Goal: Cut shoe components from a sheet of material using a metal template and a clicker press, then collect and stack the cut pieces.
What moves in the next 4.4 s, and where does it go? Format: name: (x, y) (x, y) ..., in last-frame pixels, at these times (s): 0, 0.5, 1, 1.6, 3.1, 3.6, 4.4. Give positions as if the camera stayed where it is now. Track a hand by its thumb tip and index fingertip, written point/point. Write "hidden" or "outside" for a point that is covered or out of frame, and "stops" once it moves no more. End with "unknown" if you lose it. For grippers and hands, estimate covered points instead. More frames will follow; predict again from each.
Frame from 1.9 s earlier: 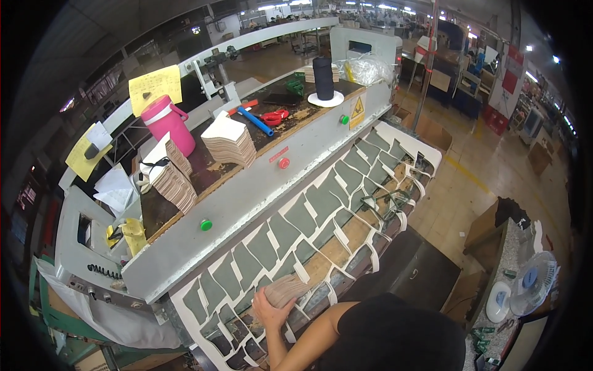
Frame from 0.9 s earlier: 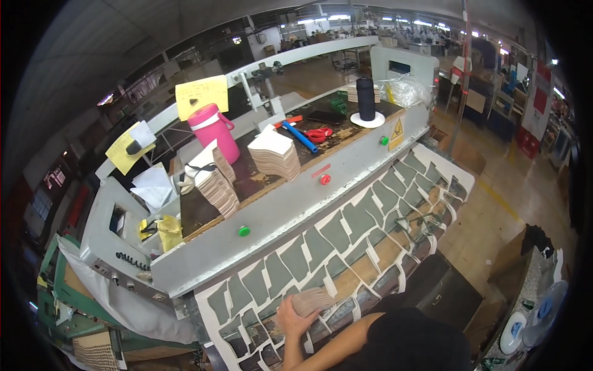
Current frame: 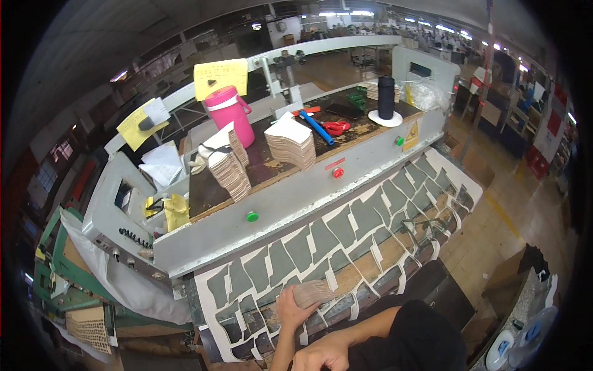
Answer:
small stack of cut shoe pieces: (312, 293) (311, 293) (312, 293) (310, 292) (293, 307) (297, 305) (304, 303)
left hand: (318, 303)/(296, 286) (319, 301)/(297, 285) (320, 300)/(298, 283) (322, 299)/(299, 282) (275, 313)/(253, 300) (319, 318)/(280, 294) (319, 316)/(289, 291)
right hand: outside outside outside (375, 369)/outside (304, 325)/(303, 277) (313, 323)/(298, 280) (316, 329)/(304, 285)

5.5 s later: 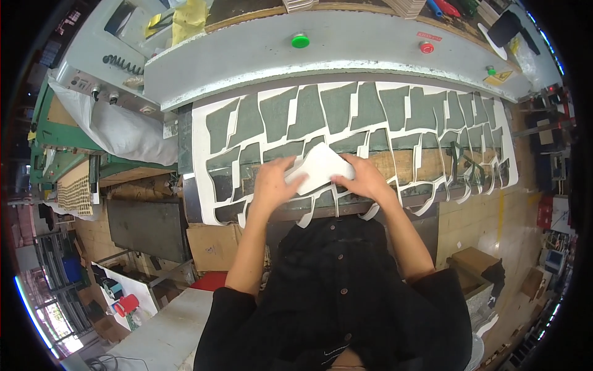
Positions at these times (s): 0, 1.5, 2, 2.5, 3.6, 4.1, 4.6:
small stack of cut shoe pieces: (320, 168) (319, 169) (334, 178) (332, 178) outside outside hidden
tall untied stack of cut shoe pieces: (404, 6) (404, 6) (404, 6) (404, 6) (404, 6) outside outside
left hand: (305, 176)/(292, 162) (322, 180)/(304, 160) (327, 193)/(320, 159) (335, 199)/(317, 161) outside (426, 4)/outside outside
right hand: (333, 179)/(342, 155) (325, 181)/(329, 148) (338, 194)/(343, 160) unknown

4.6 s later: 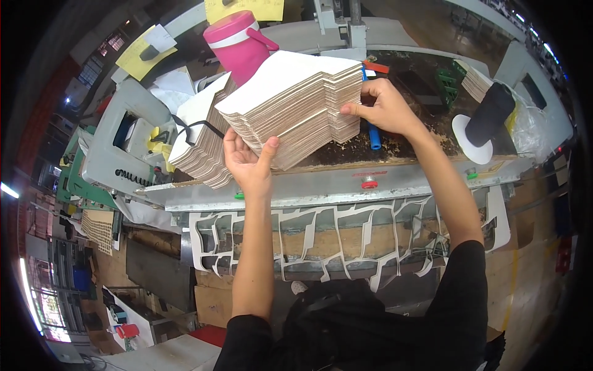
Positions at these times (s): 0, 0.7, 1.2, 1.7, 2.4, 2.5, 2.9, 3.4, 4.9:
tall untied stack of cut shoe pieces: (292, 113) (292, 112) (292, 112) (307, 114) (310, 113) (307, 114) (315, 105) stops
left hand: (275, 136)/(239, 118) (274, 133)/(239, 113) (292, 136)/(246, 120) (249, 125)/(259, 87) (245, 85)/(273, 74) (218, 107)/(210, 95) unknown
right hand: (340, 117)/(344, 106) (328, 112)/(330, 98) (324, 101)/(342, 70) (376, 153)/(336, 86) (361, 49)/(317, 47) (376, 93)/(337, 55) (339, 269)/(347, 212) (345, 266)/(350, 251) (347, 262)/(351, 264)

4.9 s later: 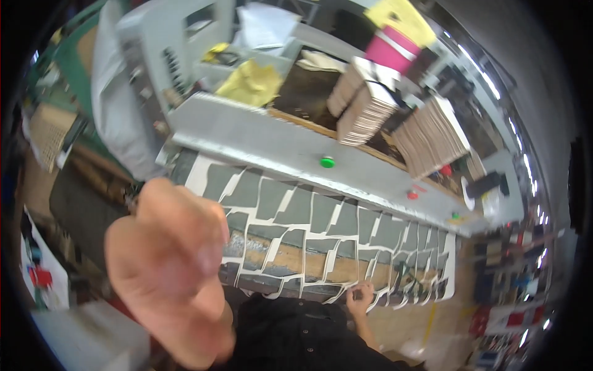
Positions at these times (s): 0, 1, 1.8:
left hand: (262, 364)/(213, 295) (462, 158)/(467, 148) (458, 139)/(468, 147)
right hand: (351, 289)/(355, 291) (453, 159)/(475, 152) (454, 160)/(474, 150)

